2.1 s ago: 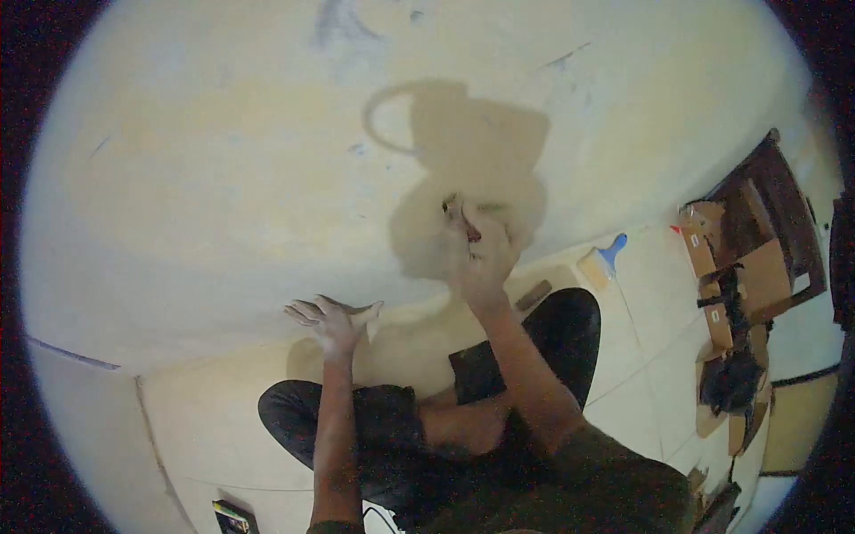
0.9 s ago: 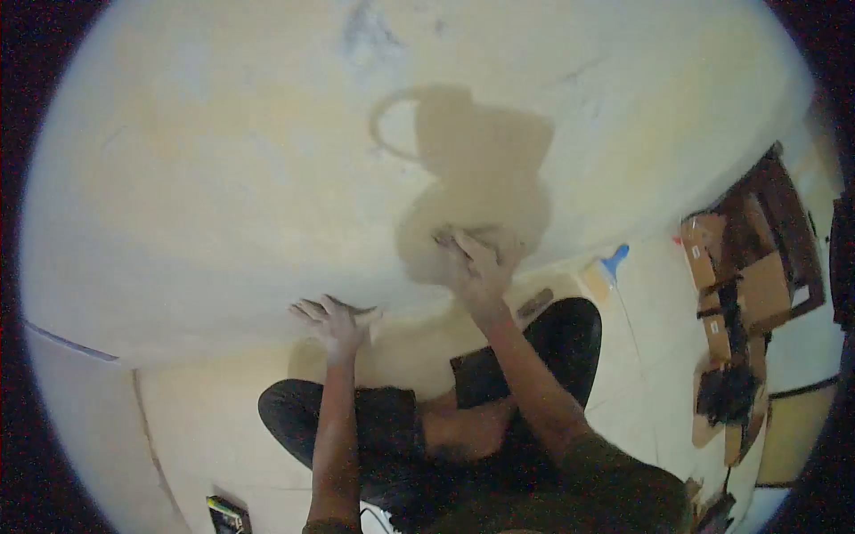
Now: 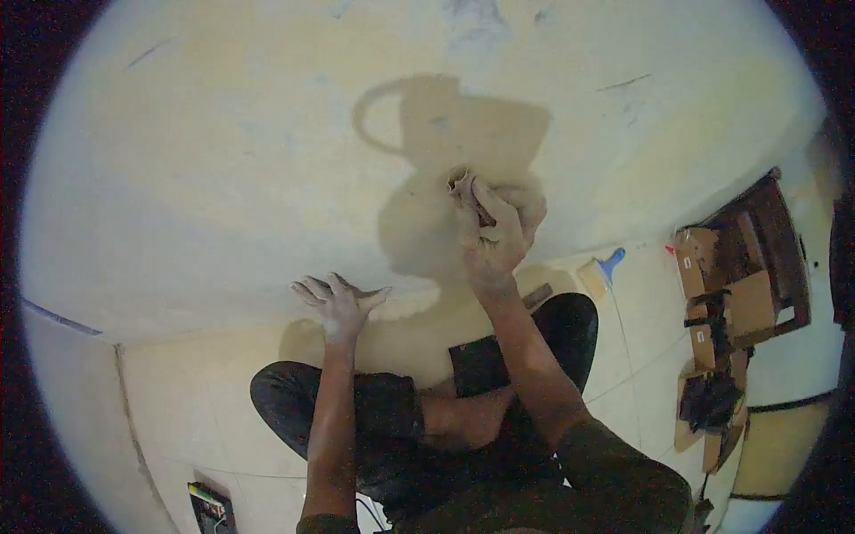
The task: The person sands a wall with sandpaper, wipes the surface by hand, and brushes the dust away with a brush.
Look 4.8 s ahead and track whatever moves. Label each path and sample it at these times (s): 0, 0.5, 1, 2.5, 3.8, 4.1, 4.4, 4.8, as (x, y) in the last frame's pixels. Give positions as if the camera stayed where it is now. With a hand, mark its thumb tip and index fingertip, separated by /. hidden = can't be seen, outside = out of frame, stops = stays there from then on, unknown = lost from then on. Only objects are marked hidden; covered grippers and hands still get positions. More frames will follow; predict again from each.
rolled sandpaper: (473, 200) (475, 221) (477, 248) (476, 222) (488, 252) (485, 250) (474, 244) (472, 257)
left hand: (385, 292)/(326, 270) (384, 291)/(327, 269) (388, 291)/(335, 272) (390, 293)/(340, 275) (387, 304)/(329, 286) (385, 299)/(321, 284) stops
right hand: (466, 201)/(473, 193) (459, 210)/(465, 205) (464, 244)/(471, 239) (465, 218)/(476, 212) (473, 245)/(485, 236) (474, 243)/(483, 237) (455, 257)/(470, 235) (454, 264)/(461, 243)

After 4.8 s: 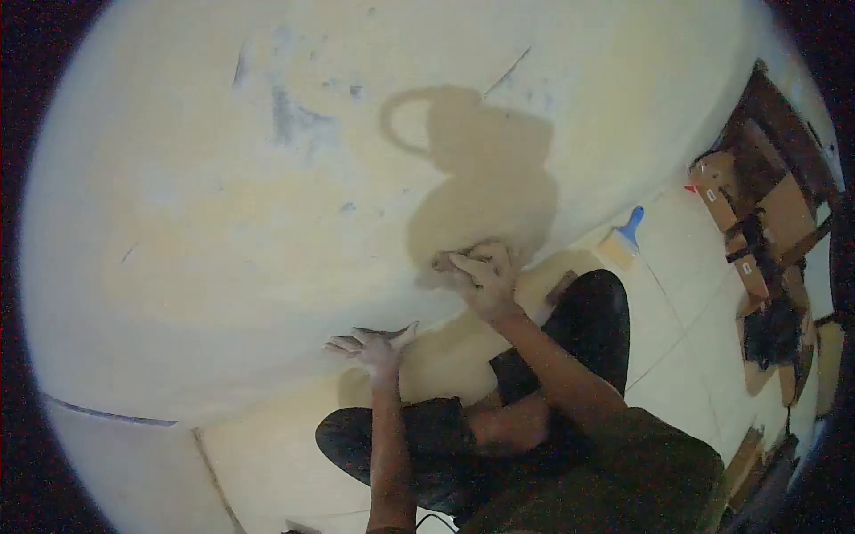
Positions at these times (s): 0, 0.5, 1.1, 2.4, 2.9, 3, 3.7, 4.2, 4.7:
rolled sandpaper: (460, 264) (444, 258) (458, 262) (435, 251) (423, 252) (447, 262) (436, 255) (461, 263) (434, 245)
left hand: (410, 328)/(346, 324) (416, 327)/(347, 328) (417, 329)/(349, 330) (415, 333)/(355, 329) (414, 334)/(356, 328) (409, 334)/(358, 321) (415, 332)/(354, 314) (417, 329)/(363, 312) (416, 333)/(356, 328)
right hand: (448, 274)/(443, 255) (436, 268)/(429, 253) (450, 267)/(446, 252) (435, 261)/(425, 250) (425, 256)/(419, 249) (437, 267)/(432, 258) (430, 261)/(424, 254) (440, 270)/(434, 258) (433, 251)/(430, 244)

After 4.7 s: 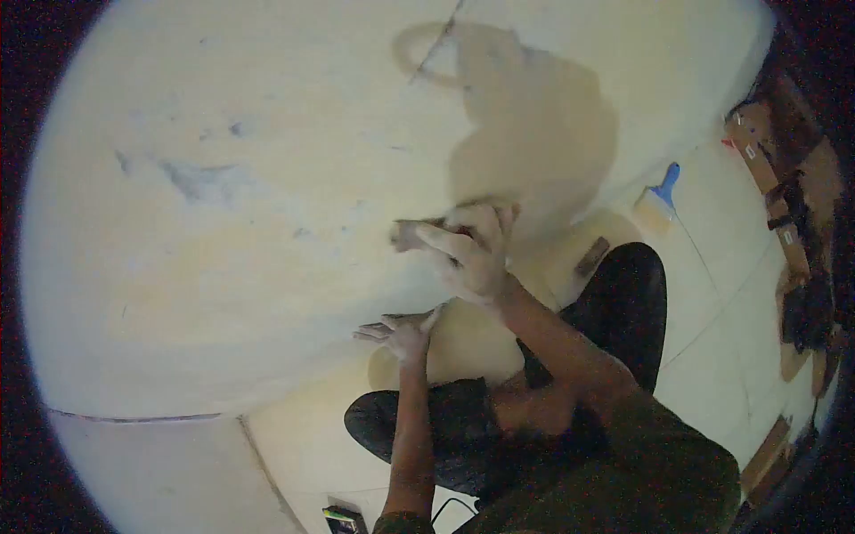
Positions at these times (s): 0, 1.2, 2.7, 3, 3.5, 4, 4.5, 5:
rolled sandpaper: (433, 234) (466, 219) (482, 249) (467, 221) (464, 256) (461, 233) (463, 225) (480, 247)
left hand: (440, 312)/(374, 314) (439, 316)/(376, 310) (437, 315)/(371, 312) (329, 301)/(238, 330) (173, 309)/(99, 322) (182, 304)/(107, 315) unknown
right hand: (434, 239)/(425, 234) (462, 227)/(452, 212) (471, 252)/(469, 233) (458, 225)/(461, 209) (450, 246)/(458, 244) (449, 235)/(457, 227) (449, 237)/(454, 219) (460, 244)/(467, 236)

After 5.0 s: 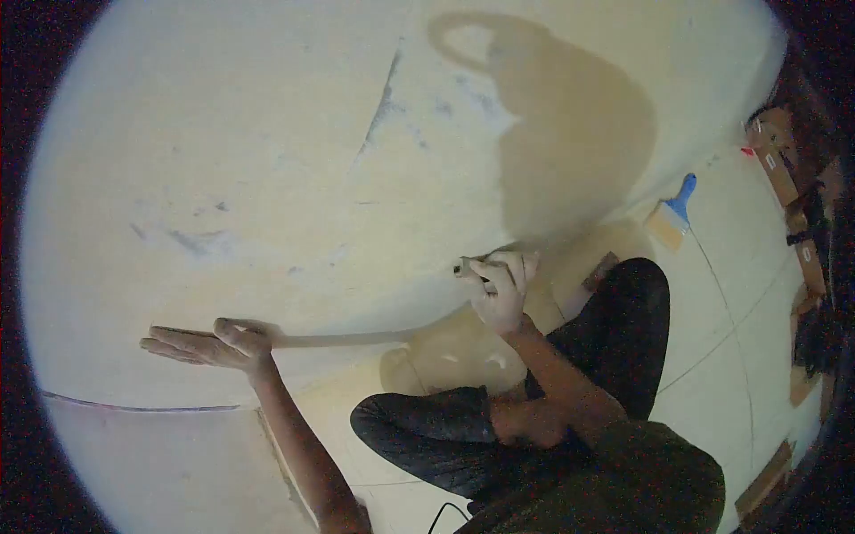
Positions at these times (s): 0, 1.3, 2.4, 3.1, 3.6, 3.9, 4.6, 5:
rolled sandpaper: (481, 268) (466, 224) (475, 224) (486, 232) (480, 216) (461, 211) (476, 228) (457, 222)
right hand: (463, 263)/(468, 259) (454, 241)/(458, 228) (482, 232)/(479, 226) (477, 240)/(474, 229) (474, 230)/(470, 214) (463, 226)/(457, 212) (475, 239)/(465, 227) (459, 230)/(446, 214)

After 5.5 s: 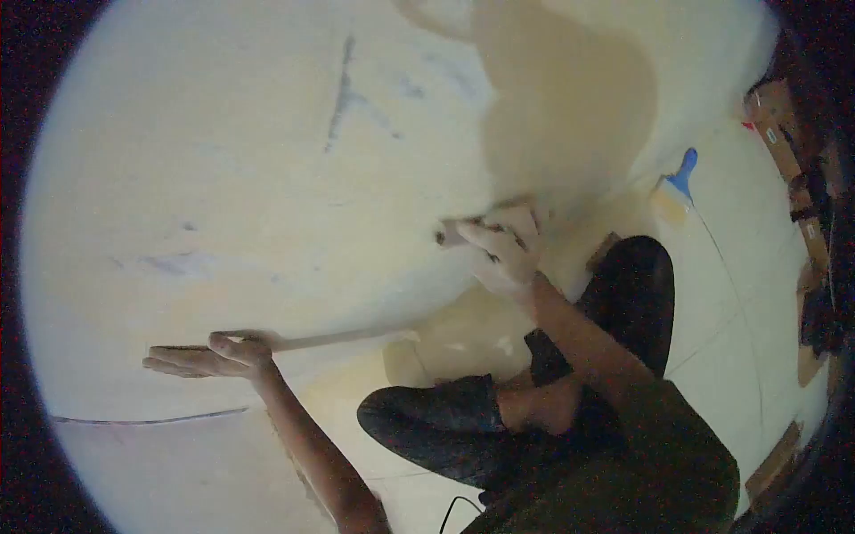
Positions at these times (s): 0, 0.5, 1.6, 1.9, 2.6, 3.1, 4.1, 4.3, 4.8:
rolled sandpaper: (470, 231) (471, 255) (477, 262) (472, 261) (470, 249) (457, 266) (454, 229) (453, 253) (450, 255)
left hand: (214, 333)/(149, 343) (209, 339)/(150, 347) (212, 341)/(150, 349) (213, 345)/(152, 354) (228, 333)/(164, 343) (244, 331)/(179, 347) unknown
right hand: (465, 244)/(460, 232) (455, 268)/(454, 252) (472, 266)/(464, 259) (464, 264)/(454, 258) (465, 258)/(462, 248) (460, 254)/(455, 250) (457, 242)/(446, 239) (450, 258)/(441, 253) (445, 260)/(439, 259)

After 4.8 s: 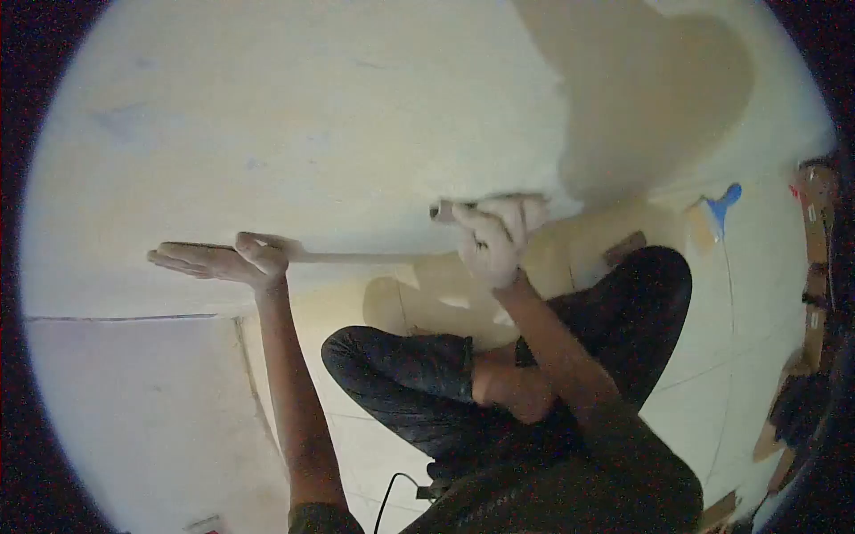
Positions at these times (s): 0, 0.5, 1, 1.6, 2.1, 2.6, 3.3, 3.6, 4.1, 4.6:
rolled sandpaper: (468, 211) (446, 194) (498, 203) (404, 223) (424, 224) (366, 238) (375, 247) (402, 246) (354, 252) (355, 265)
left hand: (236, 230)/(159, 241) (260, 242)/(179, 251) (290, 237)/(205, 248) (292, 254)/(229, 262) (310, 258)/(255, 268) (305, 258)/(255, 266) (311, 258)/(264, 263) (314, 263)/(268, 269) (309, 261)/(261, 268) (306, 269)/(260, 279)
right hand: (460, 214)/(455, 212) (442, 208)/(435, 200) (490, 210)/(474, 203) (423, 233)/(384, 231) (439, 231)/(396, 228) (387, 244)/(356, 244) (392, 252)/(359, 249) (413, 245)/(385, 245) (366, 252)/(345, 256) (363, 259)/(342, 265)

